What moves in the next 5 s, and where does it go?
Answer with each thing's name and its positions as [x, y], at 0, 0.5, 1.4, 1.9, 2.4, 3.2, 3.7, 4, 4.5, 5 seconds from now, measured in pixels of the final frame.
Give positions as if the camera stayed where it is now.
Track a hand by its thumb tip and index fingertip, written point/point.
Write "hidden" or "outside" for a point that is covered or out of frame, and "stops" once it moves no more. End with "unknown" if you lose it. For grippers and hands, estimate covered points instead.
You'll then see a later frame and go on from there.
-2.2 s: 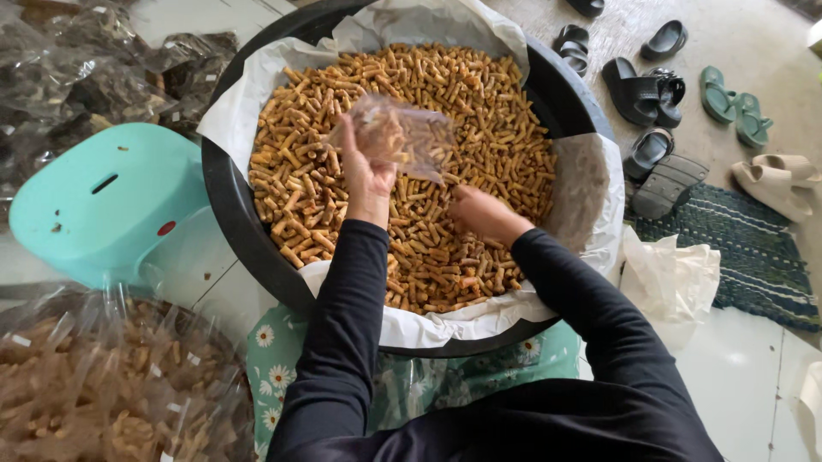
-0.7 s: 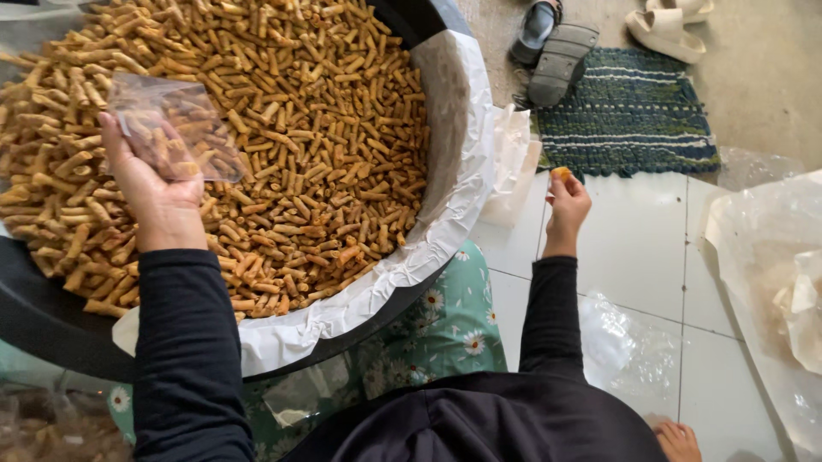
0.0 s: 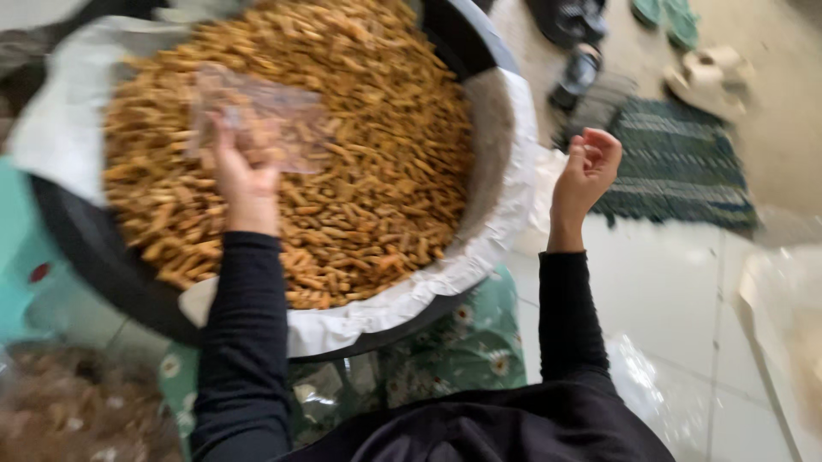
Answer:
clear plastic snack bag: [257, 122] [176, 140] outside outside outside hidden hidden hidden hidden hidden
clear plastic snack bag: hidden hidden [391, 329] [408, 345] [411, 373] [418, 86] [304, 82] [297, 21] [339, 51] [325, 80]
left hand: [201, 98]/[225, 118] [106, 131]/[132, 119] outside [375, 380]/[360, 343] [354, 356]/[361, 345] [416, 156]/[416, 123] [261, 87]/[282, 91] [314, 99]/[311, 99] [334, 108]/[316, 117] [324, 104]/[303, 85]
right hand: [579, 134]/[586, 130] [341, 160]/[347, 154] [354, 166]/[355, 154] [350, 167]/[349, 152] [348, 164]/[345, 150] [437, 65]/[462, 64] [368, 86]/[378, 63] [323, 135]/[317, 116] [339, 103]/[359, 88] [361, 94]/[370, 91]

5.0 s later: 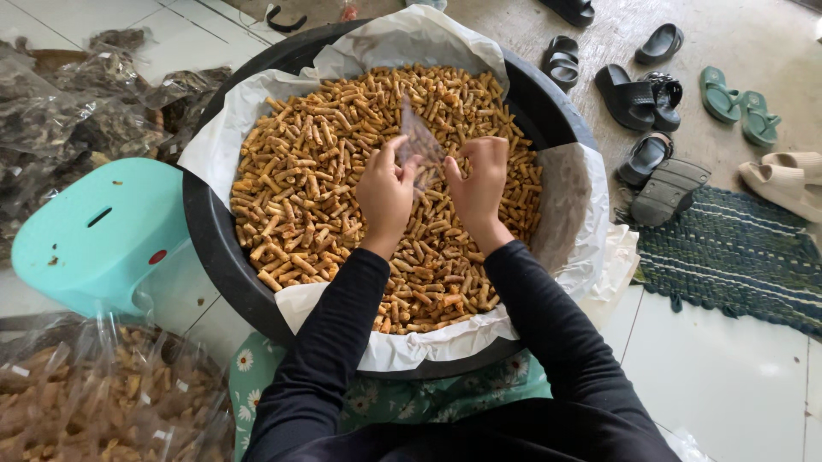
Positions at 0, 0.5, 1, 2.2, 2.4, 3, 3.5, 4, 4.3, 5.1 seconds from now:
clear plastic snack bag: [417, 139] [381, 117] [466, 135] [388, 168] [385, 165] [383, 155] [370, 146] [372, 159] [367, 174] [374, 169]
handful of fried snack rolls: hidden hidden hidden hidden [439, 279] [463, 108] [370, 126] [342, 146] [334, 160] [392, 243]
left hand: [419, 158]/[405, 141] [399, 158]/[396, 128] [491, 209]/[493, 168] [328, 143]/[341, 145] [329, 147]/[343, 153] [327, 154]/[352, 147] [320, 157]/[350, 148] [281, 142]/[326, 109] [267, 154]/[323, 93] [361, 153]/[310, 92]
right hand: [453, 154]/[463, 153] [419, 169]/[413, 143] [469, 146]/[486, 102] [459, 299]/[422, 308] [471, 287]/[427, 291] [452, 132]/[454, 116] [389, 114]/[376, 108] [415, 153]/[408, 153] [372, 331]/[343, 284] [430, 178]/[418, 189]

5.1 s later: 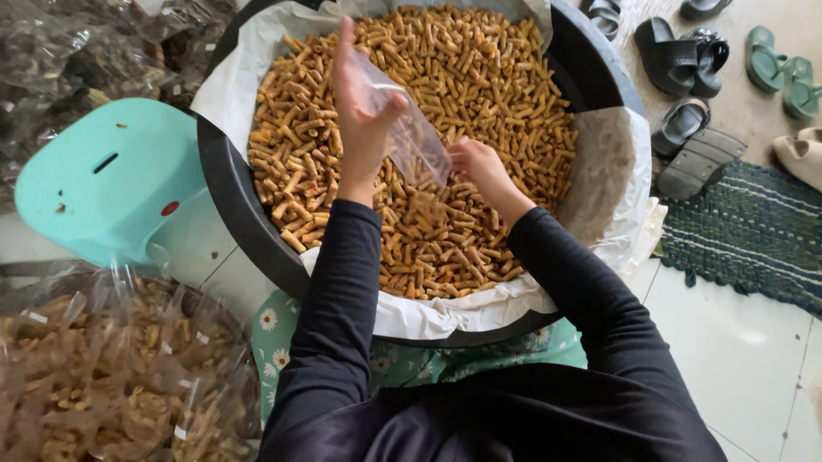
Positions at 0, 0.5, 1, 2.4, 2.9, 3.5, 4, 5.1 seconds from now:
clear plastic snack bag: [401, 122] [363, 118] [359, 122] [363, 114] [380, 120] [386, 115] [386, 104] [407, 89]
orange fried snack piece: hidden [422, 224] [687, 182] hidden hidden hidden hidden hidden
handful of fried snack rolls: hidden hidden hidden hidden hidden hidden [431, 197] [509, 16]
left hand: [398, 104]/[341, 29] [284, 106]/[292, 82] [280, 94]/[315, 78] [279, 104]/[315, 85] [296, 104]/[326, 85] [302, 102]/[334, 85] [304, 106]/[338, 91] [341, 105]/[376, 93]
right hand: [459, 135]/[443, 147] [436, 249]/[425, 234] [688, 196]/[699, 192] [440, 228]/[423, 193] [406, 285]/[369, 275] [424, 295]/[391, 280] [426, 218]/[419, 188] [485, 60]/[486, 39]

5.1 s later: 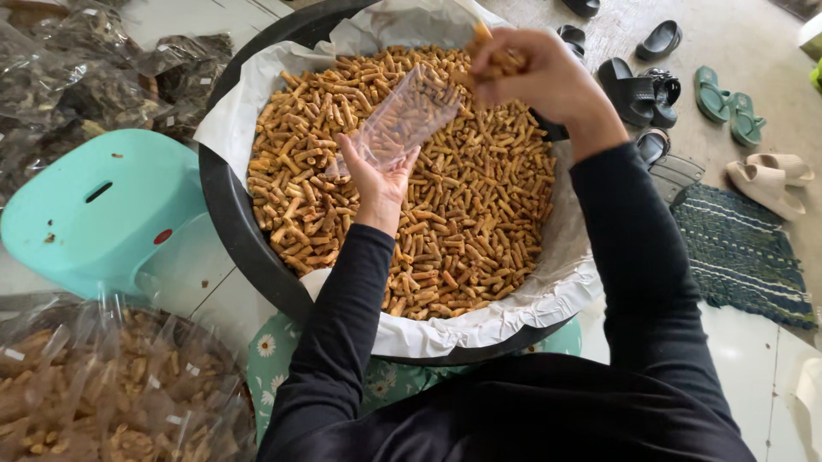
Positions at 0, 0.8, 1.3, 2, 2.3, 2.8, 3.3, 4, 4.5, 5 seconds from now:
clear plastic snack bag: [398, 122] [391, 149] [390, 154] [397, 132] [392, 132] [390, 132] [393, 133] [338, 114] outside outside
handful of fried snack rolls: [495, 60] [382, 138] [377, 148] [379, 156] hidden hidden hidden hidden hidden hidden
handful of fried snack rolls: hidden hidden hidden [493, 82] [395, 135] hidden hidden hidden hidden hidden
left hand: [337, 137]/[368, 126] [318, 128]/[358, 109] [314, 132]/[361, 113] [326, 150]/[353, 143] [323, 154]/[352, 146] [342, 115]/[363, 114] [347, 139]/[369, 132] [293, 121]/[301, 111] outside outside
right hand: [475, 98]/[475, 79] [414, 174]/[415, 168] [429, 308]/[388, 272] [475, 112]/[476, 92] [413, 91]/[407, 74] [462, 281]/[446, 252] [469, 147]/[484, 158] [448, 192]/[450, 177] [434, 206]/[431, 179] [539, 229]/[538, 200]

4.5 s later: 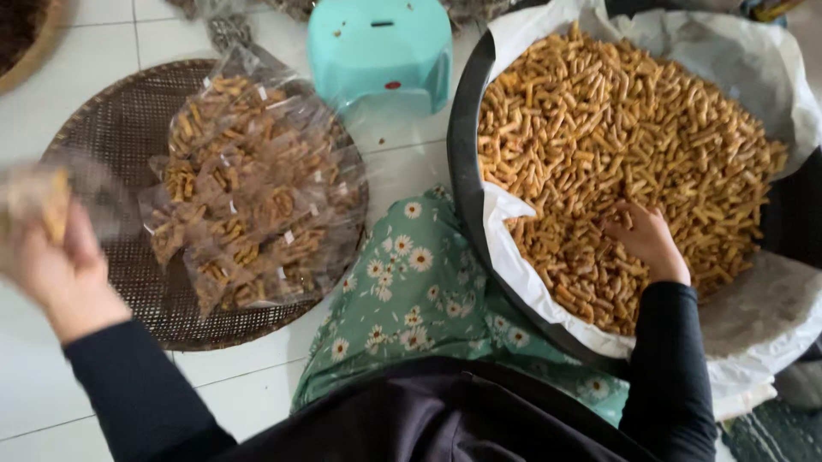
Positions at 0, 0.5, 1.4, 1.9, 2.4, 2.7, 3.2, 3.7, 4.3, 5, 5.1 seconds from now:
clear plastic snack bag: [58, 205] [215, 286] hidden hidden hidden hidden [204, 287] [204, 287] [204, 287] hidden hidden
stack of empty clear bags: hidden hidden outside outside outside outside [479, 379] [493, 366] [497, 332] stops
clear plastic snack bag: hidden hidden hidden hidden hidden hidden hidden hidden hidden [655, 107] [662, 123]
left hand: [19, 195]/[11, 181] [166, 293]/[140, 327] outside outside outside [539, 431]/[556, 425] [461, 361]/[483, 315] [445, 318]/[443, 315] [441, 303]/[432, 293] [656, 91]/[623, 97] [646, 111]/[617, 115]
right hand: [603, 226]/[618, 203] [708, 311]/[731, 287] outside outside outside outside outside [728, 380]/[766, 391] [666, 182]/[681, 167] [646, 196]/[654, 172] [633, 200]/[643, 163]

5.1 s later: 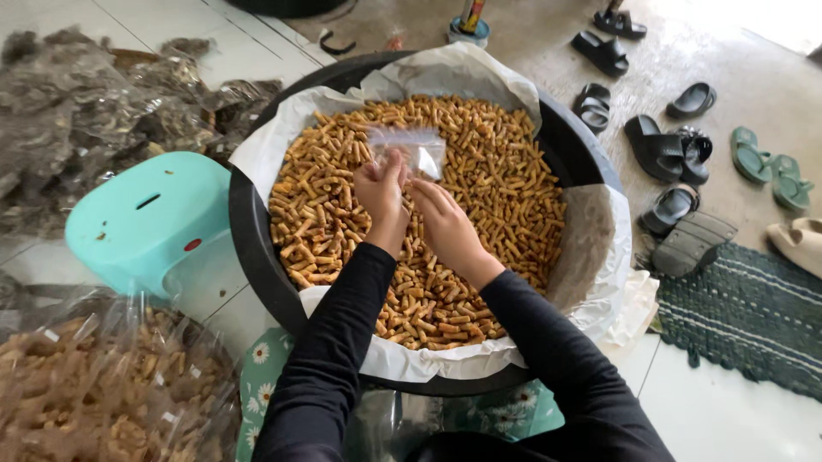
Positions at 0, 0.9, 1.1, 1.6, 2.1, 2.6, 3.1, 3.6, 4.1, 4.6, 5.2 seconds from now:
clear plastic snack bag: [407, 151] [491, 167] [419, 193] [372, 178] [414, 190] [421, 193] [410, 170] [409, 162] [403, 160] [387, 161] [391, 160]
handful of fried snack rolls: hidden hidden hidden hidden hidden hidden [455, 311] [499, 131] [396, 172] [369, 175] [371, 176]
left hand: [394, 148]/[378, 161] [475, 229]/[459, 155] [411, 164]/[417, 155] [334, 149]/[312, 147] [358, 163]/[373, 159] [366, 167]/[378, 167] [350, 174]/[380, 170] [348, 177]/[382, 167] [346, 174]/[381, 160] [321, 164]/[369, 174] [327, 169]/[370, 153]
right hand: [430, 220]/[412, 190] [466, 180]/[479, 140] [415, 222]/[404, 184] [428, 228]/[419, 215] [432, 331]/[425, 291] [488, 355]/[440, 312] [481, 339]/[451, 315] [481, 162]/[486, 132] [478, 87]/[468, 94] [392, 343]/[347, 300] [404, 327]/[373, 306]

